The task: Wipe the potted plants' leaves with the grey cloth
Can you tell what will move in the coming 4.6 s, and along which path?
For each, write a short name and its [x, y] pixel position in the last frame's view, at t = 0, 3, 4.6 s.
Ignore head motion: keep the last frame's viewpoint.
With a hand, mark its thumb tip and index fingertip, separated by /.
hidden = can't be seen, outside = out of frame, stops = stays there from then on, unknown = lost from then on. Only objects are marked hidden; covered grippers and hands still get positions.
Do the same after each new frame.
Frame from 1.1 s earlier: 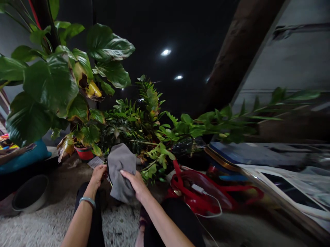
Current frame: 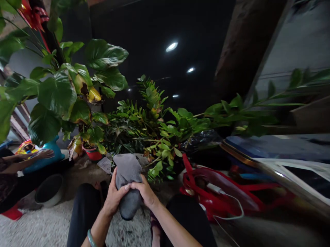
grey cloth: [128, 184] [121, 167] [134, 149]
left hand: [128, 185]/[118, 167] [118, 166]/[119, 151] [129, 151]/[127, 135]
right hand: [132, 185]/[131, 179] [130, 154]/[133, 158] [135, 156]/[137, 160]

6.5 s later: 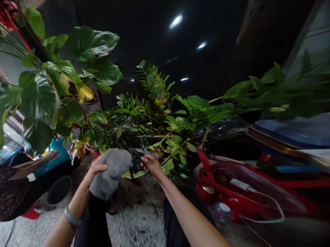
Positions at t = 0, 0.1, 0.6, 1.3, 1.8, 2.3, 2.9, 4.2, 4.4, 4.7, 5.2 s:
grey cloth: [102, 152] [102, 153] [109, 162] [133, 139] [126, 135] [114, 144] [114, 162] [110, 170] [105, 152] [110, 177] [110, 174]

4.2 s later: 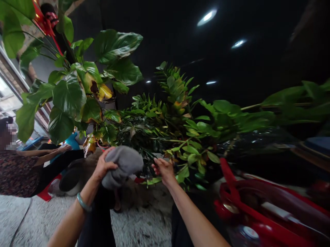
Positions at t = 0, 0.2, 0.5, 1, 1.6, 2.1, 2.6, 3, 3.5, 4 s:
grey cloth: [122, 165] [119, 148] [122, 171] [122, 169] [127, 159] [137, 149] [129, 171] [130, 178] [127, 160] [138, 141]
left hand: [118, 166]/[115, 150] [118, 155]/[113, 146] [120, 168]/[117, 153] [119, 164]/[117, 150] [124, 156]/[124, 142] [133, 145]/[134, 132] [124, 165]/[127, 151] [128, 170]/[129, 162] [125, 161]/[125, 156] [132, 148]/[130, 138]
right hand: [152, 158]/[155, 164] [151, 157]/[153, 163] [152, 157]/[154, 164] [151, 158]/[154, 164] [144, 167]/[147, 172] [147, 167]/[150, 172] unknown

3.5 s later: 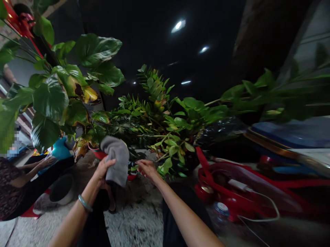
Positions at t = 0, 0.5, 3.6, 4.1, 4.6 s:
grey cloth: [117, 160] [125, 140] hidden hidden [117, 169]
left hand: [115, 160]/[114, 156] [120, 147]/[118, 137] unknown
right hand: [136, 163]/[136, 167] [145, 183]/[145, 186] unknown

